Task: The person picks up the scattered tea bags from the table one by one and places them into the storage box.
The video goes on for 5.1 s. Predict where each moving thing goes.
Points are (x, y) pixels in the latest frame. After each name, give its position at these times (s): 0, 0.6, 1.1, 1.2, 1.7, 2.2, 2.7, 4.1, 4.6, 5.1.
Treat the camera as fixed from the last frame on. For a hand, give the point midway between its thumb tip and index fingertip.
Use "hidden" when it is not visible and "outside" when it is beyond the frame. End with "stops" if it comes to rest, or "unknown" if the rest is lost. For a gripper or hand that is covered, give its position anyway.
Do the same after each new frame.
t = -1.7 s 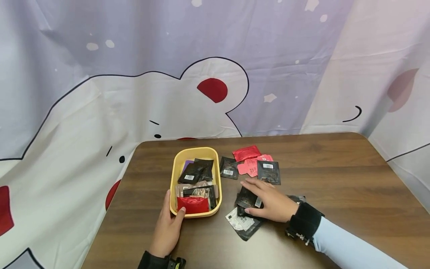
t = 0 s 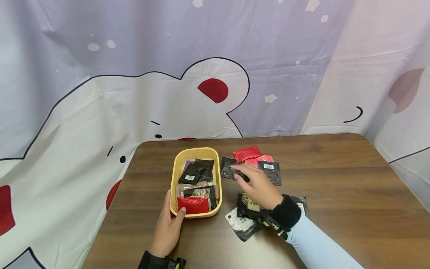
black tea bag with barcode: (241, 174) (186, 170) (186, 172) (186, 172) (187, 173) (188, 188) stops
right hand: (233, 173) (185, 170) (183, 172) (183, 172) (183, 173) (179, 179) (188, 185) (232, 223) (237, 217) (243, 208)

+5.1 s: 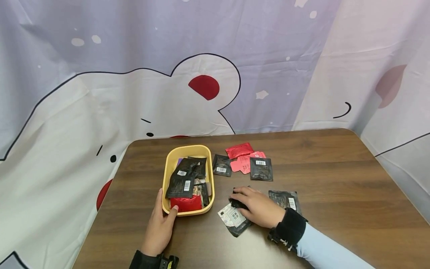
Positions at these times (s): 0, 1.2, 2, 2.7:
black tea bag with yellow picture: (241, 197) (243, 190) (228, 179) (196, 171)
right hand: (235, 204) (240, 189) (226, 180) (192, 172)

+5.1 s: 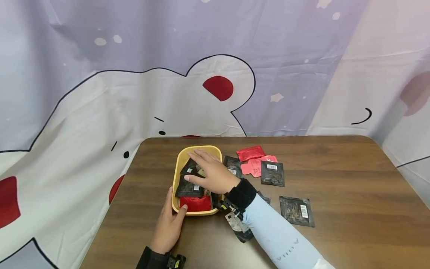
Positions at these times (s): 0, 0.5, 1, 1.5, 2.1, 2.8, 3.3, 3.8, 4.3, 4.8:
black tea bag with barcode: hidden hidden hidden (246, 207) (249, 205) (249, 204) (249, 199) (249, 196) (247, 184) (233, 175)
right hand: (188, 166) (199, 173) (215, 184) (234, 204) (246, 210) (248, 207) (250, 202) (252, 196) (245, 185) (232, 178)

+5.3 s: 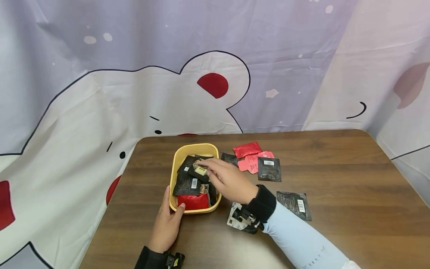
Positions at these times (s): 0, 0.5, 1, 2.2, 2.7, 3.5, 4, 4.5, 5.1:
black tea bag with barcode: (204, 166) (191, 160) (191, 159) (202, 169) stops
right hand: (203, 168) (187, 159) (188, 158) (191, 164) (198, 171) (222, 199) (234, 216) (238, 218) (238, 214)

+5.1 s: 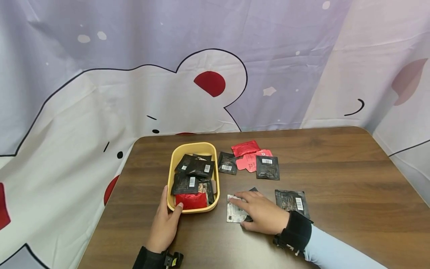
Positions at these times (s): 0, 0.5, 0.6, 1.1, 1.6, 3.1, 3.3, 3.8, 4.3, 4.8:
white and black tea bag: (239, 210) (239, 209) (241, 207) (245, 194) (234, 179) (187, 170) (187, 171) (186, 162) stops
right hand: (236, 213) (237, 212) (239, 210) (243, 195) (232, 179) (184, 170) (184, 170) (185, 171) (190, 171) (201, 181)

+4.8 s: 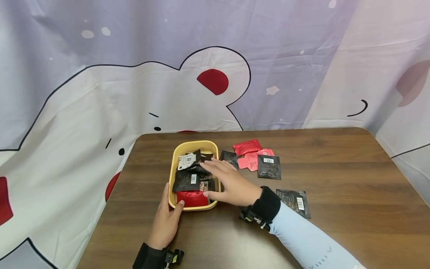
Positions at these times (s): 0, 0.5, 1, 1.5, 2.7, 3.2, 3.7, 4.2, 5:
plain black tea bag: (249, 207) (249, 207) (248, 206) (248, 208) (247, 207) (249, 203) (246, 186) (216, 179) (189, 169)
right hand: (203, 180) (226, 192) (243, 208) (246, 211) (246, 210) (247, 207) (243, 190) (213, 182) (187, 176)

